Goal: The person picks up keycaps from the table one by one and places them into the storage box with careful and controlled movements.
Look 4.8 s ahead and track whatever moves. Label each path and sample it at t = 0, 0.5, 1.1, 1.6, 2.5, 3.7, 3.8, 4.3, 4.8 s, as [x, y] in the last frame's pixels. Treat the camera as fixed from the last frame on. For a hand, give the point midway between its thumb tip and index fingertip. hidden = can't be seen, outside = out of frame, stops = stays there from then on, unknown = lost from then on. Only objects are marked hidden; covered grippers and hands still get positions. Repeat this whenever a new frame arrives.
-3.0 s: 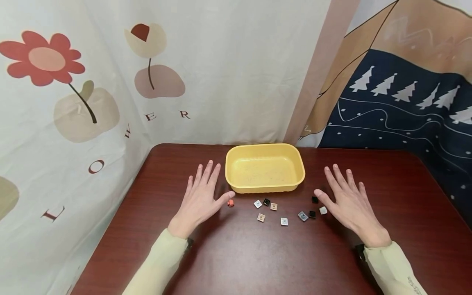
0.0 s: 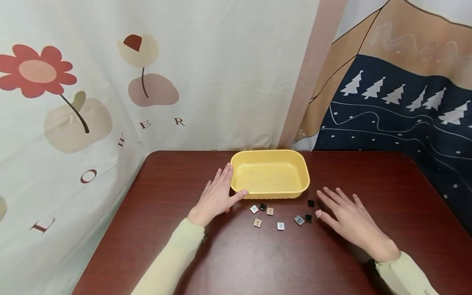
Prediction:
white keycap: [319, 214] [319, 214] [319, 216] [321, 216] [317, 190] [287, 173] [287, 174] [287, 176] [288, 181]
right hand: [312, 203] [311, 215] [310, 219] [313, 218] [308, 191] [278, 174] stops

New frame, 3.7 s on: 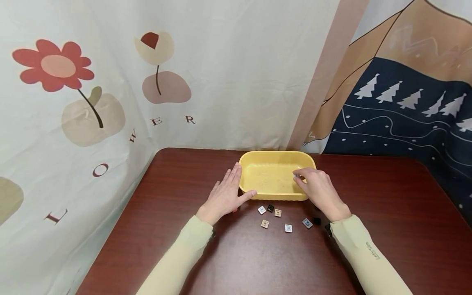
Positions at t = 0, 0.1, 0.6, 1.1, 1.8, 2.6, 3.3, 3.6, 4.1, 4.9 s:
white keycap: [297, 175] [297, 176] [297, 178] [297, 182] [298, 189] stops
right hand: [288, 176] [287, 176] [287, 178] [288, 178] [306, 179] [317, 195] [310, 205] [310, 208] [311, 211] [317, 208]

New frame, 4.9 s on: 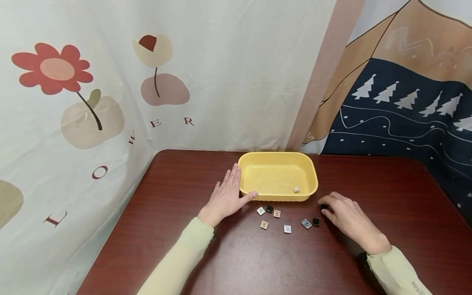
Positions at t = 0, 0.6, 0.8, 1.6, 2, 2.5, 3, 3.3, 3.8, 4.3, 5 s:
black keycap: [324, 206] [325, 196] [323, 193] [303, 183] [294, 180] [290, 179] [290, 180] [287, 190] stops
right hand: [315, 208] [317, 198] [314, 195] [295, 184] [285, 181] [282, 180] [282, 181] [282, 181] [284, 180] [297, 185] [309, 203]

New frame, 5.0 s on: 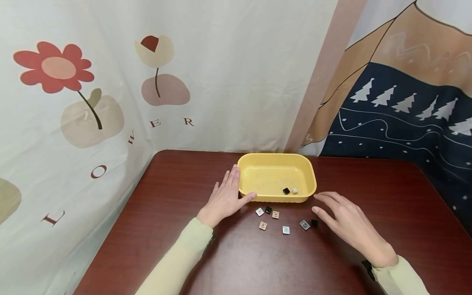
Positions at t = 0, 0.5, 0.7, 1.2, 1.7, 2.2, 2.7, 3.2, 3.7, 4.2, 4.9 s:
black keycap: [314, 223] [314, 223] [314, 223] [314, 223] [314, 223] [316, 224] [316, 224] [318, 215] [314, 207] [307, 195] [299, 180]
right hand: [308, 204] [305, 215] [304, 221] [305, 225] [305, 228] [306, 227] [307, 227] [308, 217] [303, 209] [299, 196] [290, 181]

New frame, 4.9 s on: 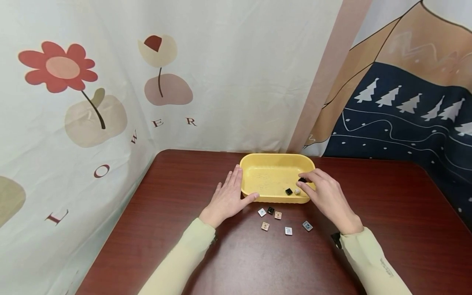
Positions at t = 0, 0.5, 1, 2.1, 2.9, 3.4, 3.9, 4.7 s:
black keycap: [302, 180] [298, 178] [294, 177] [290, 186] stops
right hand: [293, 181] [287, 178] [285, 178] [286, 174] [291, 189] [293, 201] [292, 214] [293, 226]

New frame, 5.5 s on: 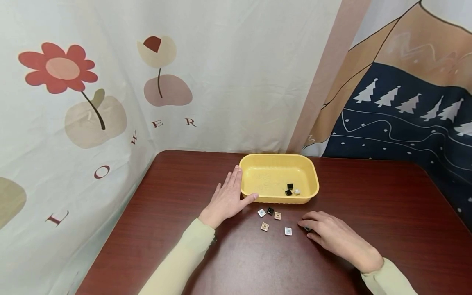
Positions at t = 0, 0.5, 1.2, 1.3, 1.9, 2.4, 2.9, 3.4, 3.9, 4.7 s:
gray keycap: [308, 229] [307, 229] [307, 224] [307, 222] [304, 213] [304, 204] [306, 191] [305, 183] [302, 181] [298, 180]
right hand: [298, 230] [299, 231] [298, 226] [298, 224] [296, 214] [295, 205] [297, 192] [296, 184] [293, 181] [289, 181]

